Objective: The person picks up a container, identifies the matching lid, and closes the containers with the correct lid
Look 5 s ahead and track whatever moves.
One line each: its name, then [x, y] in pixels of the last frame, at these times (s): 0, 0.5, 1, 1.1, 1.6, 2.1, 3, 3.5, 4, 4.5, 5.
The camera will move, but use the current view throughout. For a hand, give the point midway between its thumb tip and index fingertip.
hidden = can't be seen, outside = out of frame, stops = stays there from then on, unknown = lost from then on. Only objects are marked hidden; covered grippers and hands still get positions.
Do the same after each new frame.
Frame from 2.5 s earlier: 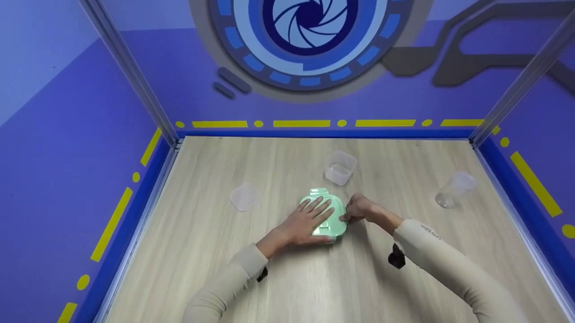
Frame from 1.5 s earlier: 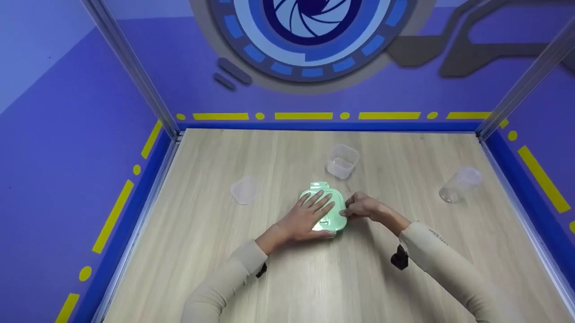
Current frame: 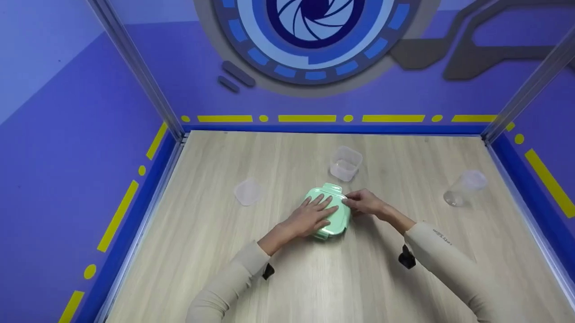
right hand: [345, 203] [349, 212] [351, 223] [349, 224] [349, 223] [349, 220] [353, 219] [351, 219] [351, 217] [346, 219] [357, 212]

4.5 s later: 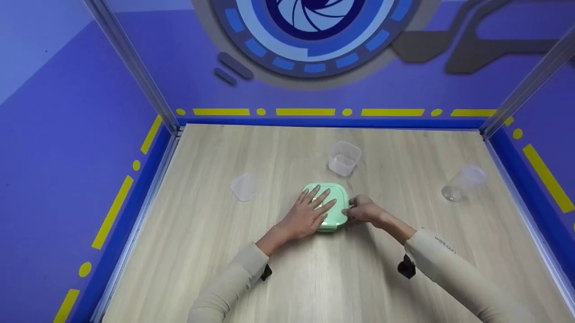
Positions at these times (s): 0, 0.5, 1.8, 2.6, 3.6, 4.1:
square container with green lid: [325, 206] [334, 209] [382, 200] [392, 188] [407, 166] [409, 168]
left hand: [334, 210] [328, 210] [283, 203] [277, 205] [271, 208] [270, 211]
right hand: [345, 215] [356, 208] [381, 215] [387, 202] [400, 178] [375, 172]

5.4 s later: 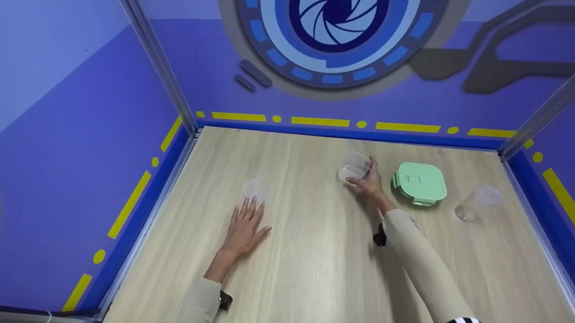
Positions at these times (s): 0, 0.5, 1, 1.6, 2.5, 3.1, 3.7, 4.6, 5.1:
small clear square container: [354, 170] [348, 183] [339, 211] [336, 226] stops
translucent square lid: [257, 191] [257, 191] [257, 191] [257, 191] [257, 191] [265, 192] [290, 188] [336, 215] [337, 221]
right hand: [362, 172] [354, 186] [346, 213] [344, 229] stops

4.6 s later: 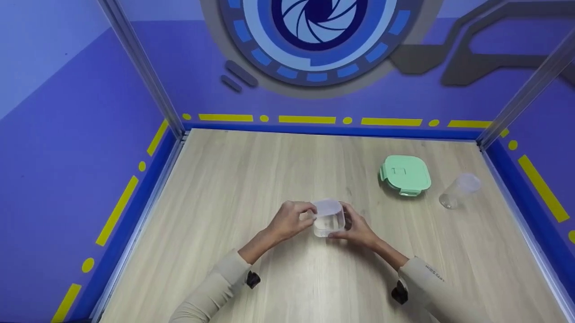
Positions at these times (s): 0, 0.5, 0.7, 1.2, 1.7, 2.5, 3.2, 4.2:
left hand: [318, 219] [321, 230] [324, 230] [326, 217] [327, 217] [326, 218] [315, 216] [323, 221]

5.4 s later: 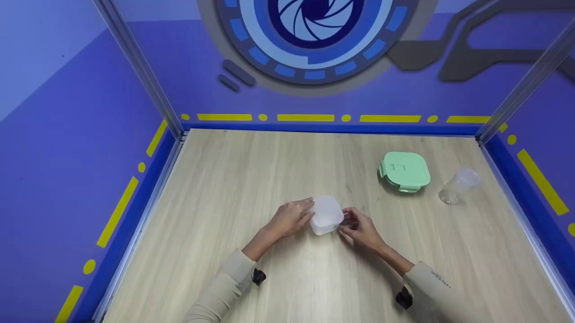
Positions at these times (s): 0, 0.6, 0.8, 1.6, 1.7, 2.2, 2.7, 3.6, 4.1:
left hand: [317, 211] [322, 217] [321, 218] [333, 222] [333, 223] [335, 224] stops

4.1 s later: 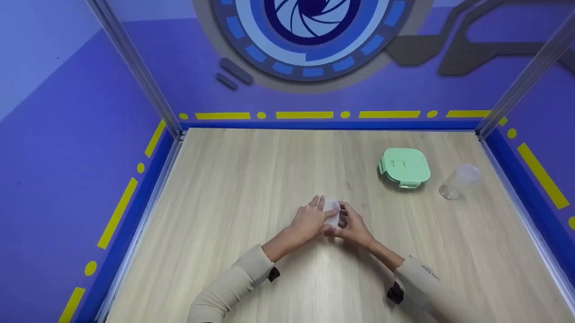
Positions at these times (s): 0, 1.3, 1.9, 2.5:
left hand: [338, 221] [340, 222] [336, 222] [329, 211]

